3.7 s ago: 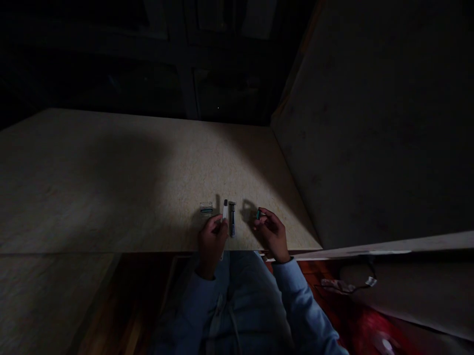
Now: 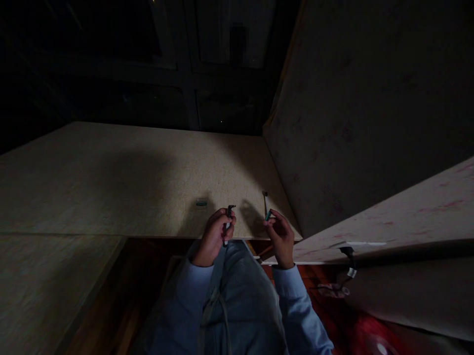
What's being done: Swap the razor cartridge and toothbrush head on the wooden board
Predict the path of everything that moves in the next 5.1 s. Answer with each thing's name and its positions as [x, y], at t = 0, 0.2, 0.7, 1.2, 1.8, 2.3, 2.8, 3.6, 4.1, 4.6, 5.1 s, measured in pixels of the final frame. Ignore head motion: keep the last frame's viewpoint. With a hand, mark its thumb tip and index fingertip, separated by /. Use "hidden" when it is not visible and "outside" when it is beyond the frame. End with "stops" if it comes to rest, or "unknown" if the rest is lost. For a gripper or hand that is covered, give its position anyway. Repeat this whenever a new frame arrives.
silver and black razor handle: [227, 226] [228, 228] [209, 229] [197, 216] [202, 229] [201, 225] [203, 227] [218, 223] stops
green and black razor cartridge: [268, 215] [246, 213] [222, 214] [217, 206] [212, 206] [226, 203] [224, 213] [222, 216] stops
left hand: [232, 219]/[233, 216] [239, 216]/[239, 217] [223, 216]/[225, 222] [214, 208]/[215, 210] [211, 214]/[215, 212] [198, 207]/[218, 206] [206, 213]/[218, 224] [221, 226]/[215, 238] [223, 227]/[220, 237] [224, 227]/[223, 237] [223, 230]/[227, 236]
right hand: [264, 222]/[269, 211] [245, 223]/[247, 207] [229, 218]/[219, 209] [222, 208]/[219, 199] [209, 211]/[210, 205] [224, 210]/[225, 198] [223, 221]/[219, 207] [225, 227]/[218, 210] [227, 229]/[219, 212] stops

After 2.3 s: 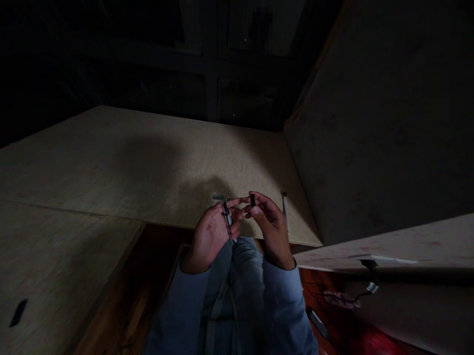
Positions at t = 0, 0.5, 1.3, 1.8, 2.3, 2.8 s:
silver and black razor handle: [228, 221] [231, 224] [244, 221] stops
green and black razor cartridge: [253, 200] [250, 210] [249, 214] stops
left hand: [225, 202]/[243, 203] [235, 209]/[243, 221] [247, 224]/[239, 235] [250, 225]/[245, 235] [251, 226]/[247, 235] [248, 228]/[250, 234]
right hand: [251, 208]/[250, 194] [250, 219]/[244, 203] [252, 226]/[244, 206] [253, 227]/[244, 209] stops

